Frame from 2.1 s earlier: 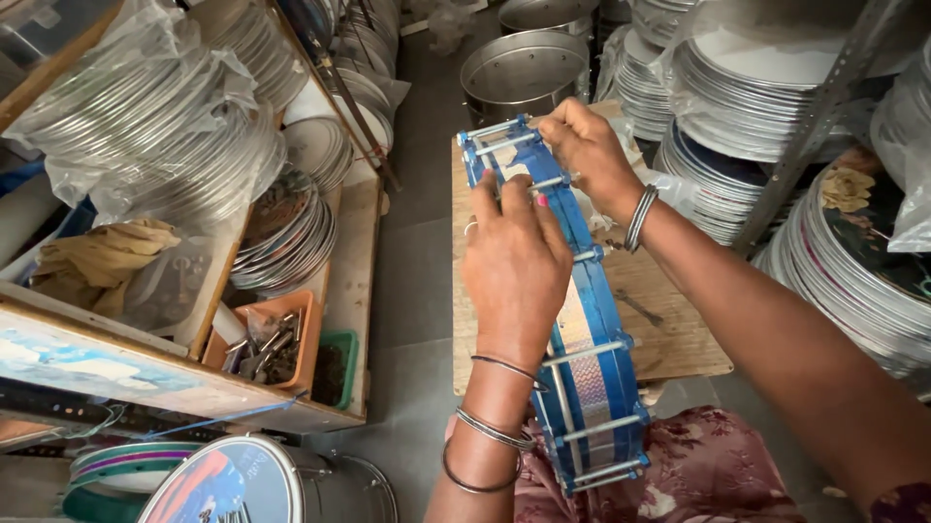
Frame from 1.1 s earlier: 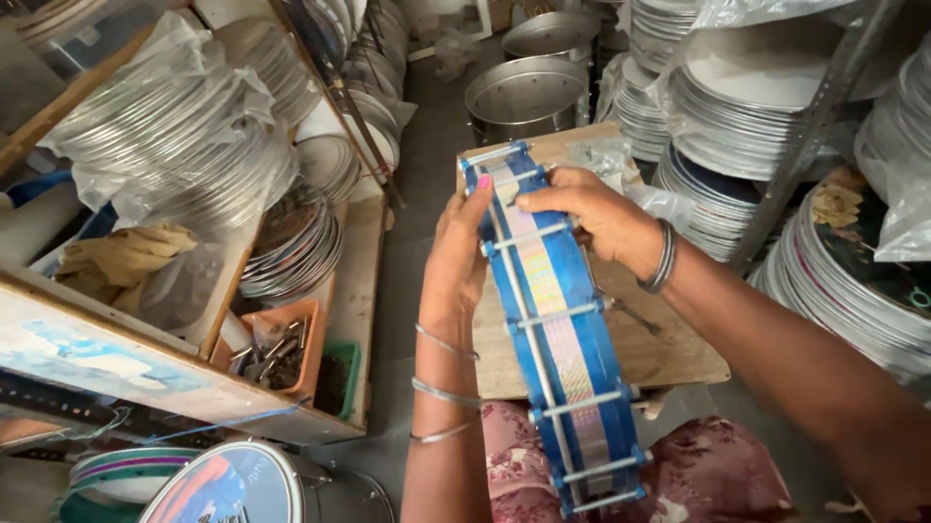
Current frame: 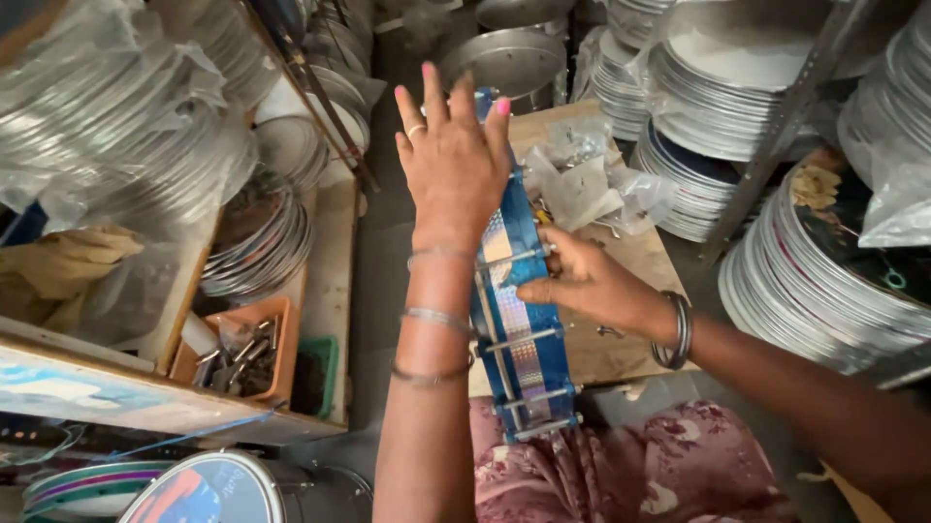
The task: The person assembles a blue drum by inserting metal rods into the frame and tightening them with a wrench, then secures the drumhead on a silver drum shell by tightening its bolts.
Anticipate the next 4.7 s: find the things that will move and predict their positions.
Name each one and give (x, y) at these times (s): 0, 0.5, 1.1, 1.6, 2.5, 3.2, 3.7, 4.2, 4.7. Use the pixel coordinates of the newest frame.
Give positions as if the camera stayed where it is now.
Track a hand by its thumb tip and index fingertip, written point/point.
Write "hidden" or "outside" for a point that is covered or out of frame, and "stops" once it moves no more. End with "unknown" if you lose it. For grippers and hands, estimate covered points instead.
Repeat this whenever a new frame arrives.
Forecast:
silver open-ended wrench: hidden hidden hidden hidden (564, 222) (586, 210) (583, 196) (579, 185) (577, 209)
left hand: (500, 109)/(458, 82) (493, 169)/(477, 139) (494, 182)/(474, 154) (490, 188)/(479, 162) (498, 197)/(482, 175) (502, 191)/(496, 191) (502, 194)/(491, 176) (504, 190)/(491, 171) (485, 213)/(430, 159)
right hand: (524, 292)/(512, 242) (538, 229)/(537, 209) (536, 237)/(537, 221) (560, 192)/(549, 191) (538, 157)/(553, 178) (573, 141)/(585, 169) (550, 121)/(561, 140) (542, 119)/(549, 129) (533, 134)/(534, 144)

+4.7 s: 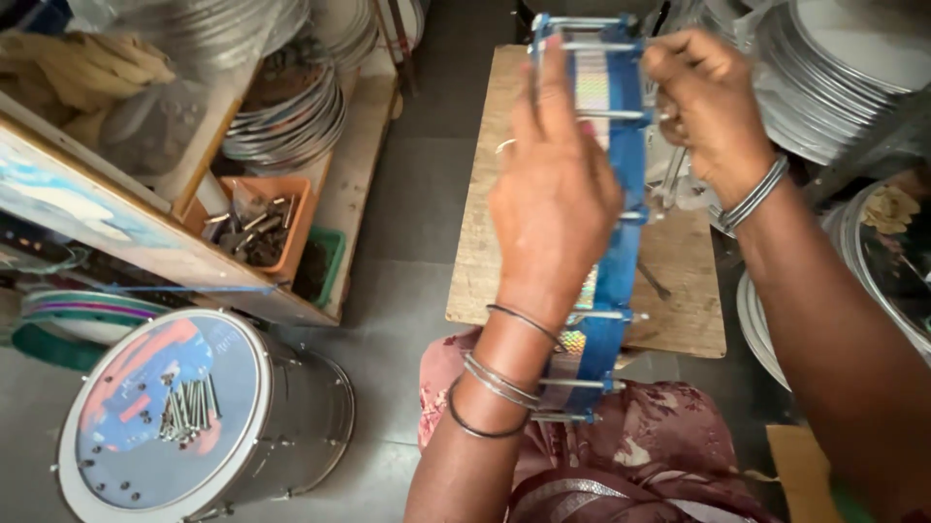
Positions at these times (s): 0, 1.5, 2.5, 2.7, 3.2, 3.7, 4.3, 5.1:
blue drum with holographic band: (589, 221) (609, 195) (587, 216) (591, 221) (598, 231) (586, 237) stops
silver open-ended wrench: (676, 160) (678, 195) hidden hidden hidden hidden (690, 193) (684, 189)
left hand: (587, 136)/(545, 45) (605, 290)/(563, 253) (588, 51)/(588, 38) (590, 52)/(596, 41) (594, 73)/(603, 60) (582, 80)/(589, 67) (584, 91)/(594, 74) (587, 94)/(595, 72)
right hand: (652, 54)/(648, 68) (629, 114)/(612, 88) (672, 154)/(671, 136) (671, 164)/(675, 145) (677, 176)/(676, 162) (665, 177)/(658, 168) (673, 84)/(656, 86) (675, 78)/(656, 95)

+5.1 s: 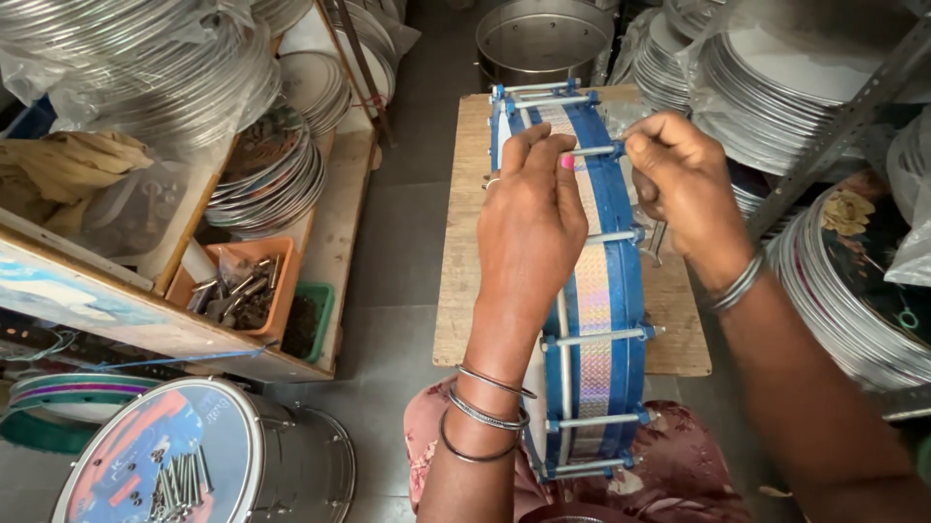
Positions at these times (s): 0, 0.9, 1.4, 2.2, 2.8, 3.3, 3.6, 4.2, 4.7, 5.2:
blue drum with holographic band: (579, 279) (587, 287) (586, 290) (586, 306) (582, 307) (594, 316) (571, 267) (594, 268) (575, 271) (567, 266)
silver open-ended wrench: (659, 227) hidden hidden hidden (664, 268) hidden hidden hidden (699, 249) hidden
left hand: (564, 160)/(569, 141) (576, 171)/(580, 148) (571, 168)/(578, 148) (577, 212)/(576, 178) (575, 256)/(525, 197) (595, 280)/(529, 215) (604, 288)/(523, 214) (610, 197)/(532, 125) (588, 168)/(592, 152) (583, 166)/(592, 152)
right hand: (638, 135)/(625, 148) (614, 90)/(604, 106) (627, 121)/(616, 139) (615, 294)/(589, 289) (652, 150)/(600, 158) (611, 185)/(590, 178) (606, 197)/(587, 158) (646, 292)/(628, 234) (670, 194)/(661, 159) (632, 146)/(628, 171)

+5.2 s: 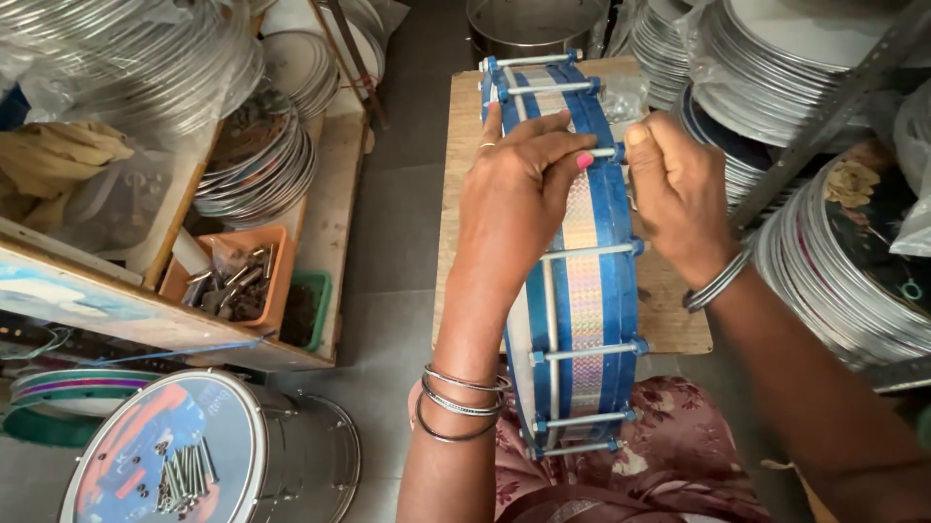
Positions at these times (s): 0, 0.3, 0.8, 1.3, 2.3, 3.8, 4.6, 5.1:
blue drum with holographic band: (567, 254) (570, 257) (572, 260) (571, 265) (558, 273) (580, 272) (598, 302) (607, 304)
silver open-ended wrench: hidden hidden hidden hidden hidden hidden (688, 54) (708, 62)
left hand: (583, 152)/(592, 138) (588, 155)/(596, 141) (591, 159)/(600, 144) (608, 125)/(560, 127) (547, 112)/(556, 89) (569, 140)/(578, 110) (589, 196)/(606, 167) (608, 203)/(618, 170)
right hand: (633, 131)/(628, 157) (635, 144)/(631, 161) (639, 138)/(630, 171) (630, 135)/(624, 166) (585, 102)/(583, 104) (620, 11)/(610, 43) outside outside

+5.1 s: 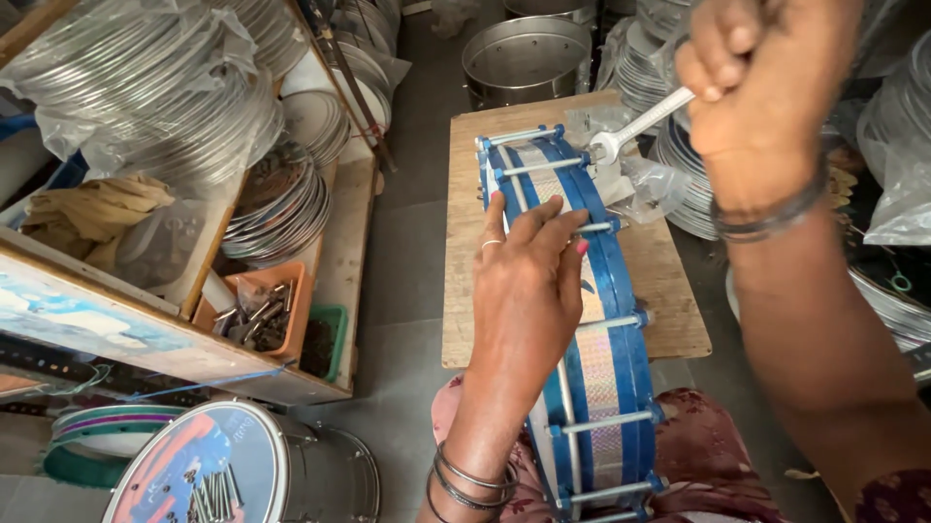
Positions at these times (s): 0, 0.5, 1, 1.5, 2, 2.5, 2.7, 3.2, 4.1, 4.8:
silver open-ended wrench: (658, 113) (591, 176) (547, 179) (645, 111) (654, 169) (645, 196) (654, 195) (628, 249) (594, 168) (607, 255)
left hand: (574, 240)/(581, 212) (534, 165)/(539, 151) (486, 89)/(463, 35) (549, 152)/(513, 118) (562, 211)/(565, 193) (563, 214)/(558, 211) (561, 214)/(555, 216) (560, 212)/(558, 213) (568, 229)/(565, 221) (562, 225)/(559, 228)
right hand: outside/(764, 30) (716, 1)/(639, 49) (576, 200)/(527, 189) (634, 86)/(656, 31) (674, 126)/(694, 106) (666, 176)/(690, 159) (679, 173)/(708, 159) (646, 253)/(637, 253) (556, 104)/(556, 97) (619, 269)/(592, 287)

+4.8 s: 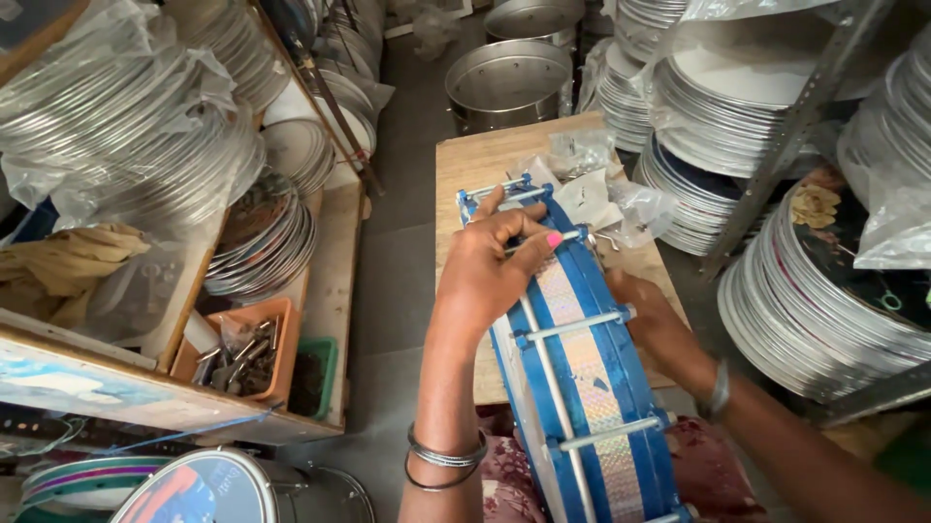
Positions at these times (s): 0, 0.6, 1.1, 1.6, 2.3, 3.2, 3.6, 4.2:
blue drum with holographic band: (579, 360) (577, 361) (576, 357) (578, 362) (591, 366) (580, 366) (603, 376) (591, 366)
silver open-ended wrench: (598, 264) (637, 242) (572, 197) (587, 189) (612, 173) (644, 259) (596, 177) (640, 282)
left hand: (555, 239)/(551, 242) (554, 241)/(546, 253) (559, 246)/(553, 244) (550, 236)/(543, 250) (571, 252)/(570, 240) (556, 237)/(554, 232) (574, 253)/(573, 244) (560, 228)/(556, 238)
right hand: (610, 280)/(583, 297) (629, 231)/(630, 235) (525, 136)/(538, 150) (590, 320)/(570, 313) (585, 73)/(589, 51) (668, 265)/(662, 251) (559, 92)/(558, 81) (672, 300)/(656, 288)

